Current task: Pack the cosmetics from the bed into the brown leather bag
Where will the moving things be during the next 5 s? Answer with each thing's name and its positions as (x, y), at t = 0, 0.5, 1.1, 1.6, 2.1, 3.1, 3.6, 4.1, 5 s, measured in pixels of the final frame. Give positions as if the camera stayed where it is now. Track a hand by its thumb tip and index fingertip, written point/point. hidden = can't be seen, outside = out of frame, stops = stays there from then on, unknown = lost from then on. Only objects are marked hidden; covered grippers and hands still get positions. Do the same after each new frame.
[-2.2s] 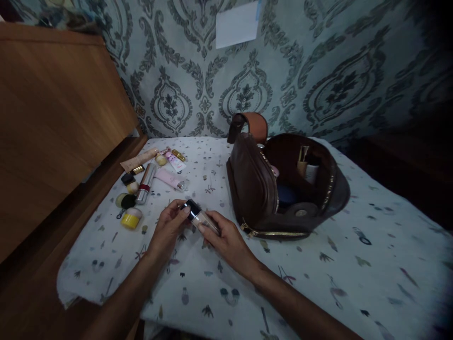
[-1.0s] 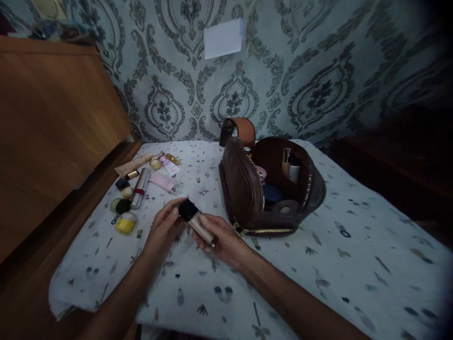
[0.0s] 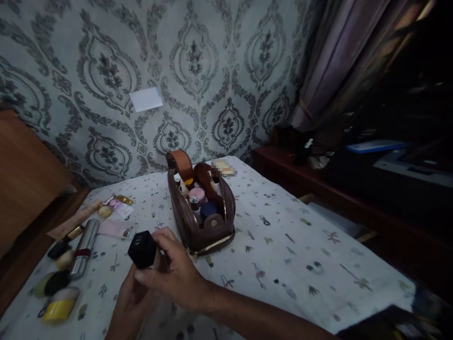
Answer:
foundation bottle with black cap: (147, 257) (170, 257) (204, 219) (196, 168) (187, 182) hidden hidden hidden hidden
left hand: (159, 281)/(154, 254) (180, 284)/(176, 269) (200, 244)/(193, 228) (167, 247)/(164, 241) (169, 247)/(167, 244) (171, 250)/(173, 248) (172, 252)/(175, 250) (173, 253)/(176, 252) (173, 256)/(176, 255)
right hand: (130, 279)/(141, 255) (171, 281)/(156, 242) (201, 230)/(191, 199) (192, 170)/(192, 158) (186, 188)/(183, 179) (194, 201)/(184, 193) (198, 205)/(182, 191) (197, 202)/(188, 200) (202, 211)/(194, 202)

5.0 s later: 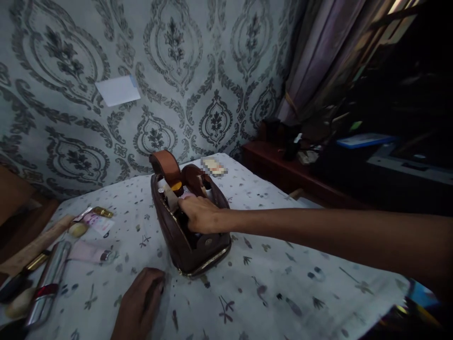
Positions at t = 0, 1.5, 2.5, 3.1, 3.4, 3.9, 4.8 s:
right hand: (192, 224)/(182, 214) (194, 232)/(173, 205) (186, 210)/(183, 209) (186, 230)/(181, 222) (189, 230)/(180, 224) (191, 230)/(184, 224) (187, 206)/(180, 204)

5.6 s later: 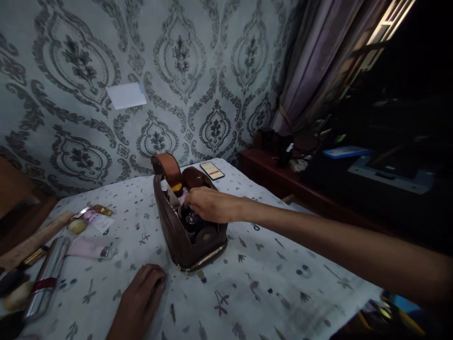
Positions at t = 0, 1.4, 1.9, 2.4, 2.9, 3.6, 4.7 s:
pale pink cosmetic tube: (89, 248) (89, 248) (79, 243) (101, 262) (110, 264) (116, 262) (109, 259)
left hand: (163, 283)/(167, 280) (103, 268)/(110, 269) (96, 258)/(110, 246) (98, 283)/(113, 264) (99, 287)/(118, 265) (97, 270)/(97, 248) (74, 267)/(76, 259)
right hand: (193, 207)/(189, 212) (111, 259)/(115, 259) (112, 259)/(117, 257) (113, 261)/(112, 261) (116, 253)/(107, 260) (117, 258)/(112, 253) (114, 268)/(109, 254)

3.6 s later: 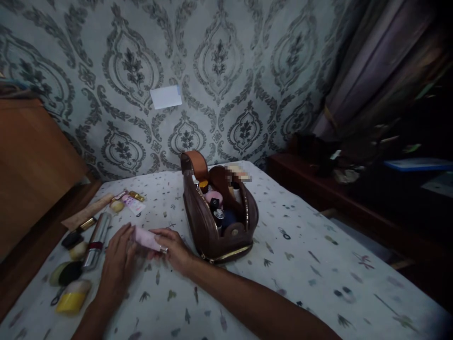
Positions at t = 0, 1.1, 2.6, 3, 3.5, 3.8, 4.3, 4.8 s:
pale pink cosmetic tube: (149, 240) (145, 236) (141, 239) (141, 240) (139, 240) (139, 241) (139, 241) (156, 241)
silver bottle with red band: (98, 241) (98, 241) (112, 229) (118, 235) stops
small dark jar with black lid: (72, 241) (72, 241) (72, 241) (72, 241) (72, 241) (72, 238) (91, 231) (142, 237)
left hand: (135, 242)/(136, 225) (119, 236)/(119, 230) (120, 250)/(125, 244) (108, 235)/(112, 231) (81, 220)/(78, 217) (81, 226)/(79, 222) (93, 229)/(99, 220) (141, 237)/(144, 228)
right hand: (154, 235)/(148, 231) (150, 244)/(145, 232) (150, 254)/(140, 247) (150, 254)/(140, 247) (149, 251)/(142, 244) (149, 251)/(142, 245) (148, 251)/(141, 245) (145, 247)/(146, 226)

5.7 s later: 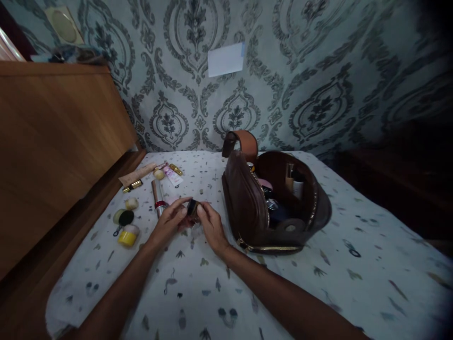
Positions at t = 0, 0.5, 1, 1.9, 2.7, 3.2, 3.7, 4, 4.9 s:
small dark jar with black lid: (193, 209) (207, 211) (217, 208) (256, 184) (449, 111) (404, 137) (444, 107) (411, 107) (315, 141)
left hand: (188, 209)/(192, 199) (191, 211)/(189, 203) (195, 205)/(191, 202) (211, 183)/(203, 180) (287, 132)/(265, 125) (305, 156)/(295, 149) (307, 145)/(301, 139) (311, 144)/(312, 132) (224, 192)/(214, 189)
right hand: (197, 206)/(193, 212) (197, 209)/(193, 205) (195, 213)/(195, 200) (202, 222)/(200, 209) (202, 223)/(200, 210) (203, 223)/(200, 209) (317, 142)/(316, 113) (289, 148)/(288, 124) (281, 157)/(278, 142)

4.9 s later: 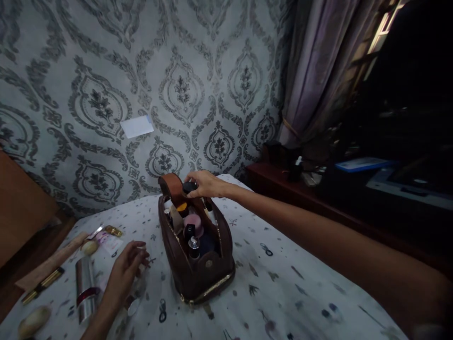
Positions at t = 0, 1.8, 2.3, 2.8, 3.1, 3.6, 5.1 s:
left hand: (147, 248)/(144, 246) (150, 276)/(153, 265) (150, 276)/(153, 266) (149, 276)/(153, 268) (148, 276)/(152, 267) (146, 277)/(152, 269) (135, 295)/(142, 279)
right hand: (189, 196)/(185, 184) (195, 209)/(189, 210) (192, 208)/(188, 209) (188, 202)/(186, 204) (199, 207)/(196, 208) (198, 206)/(199, 208) (67, 292)/(52, 299)

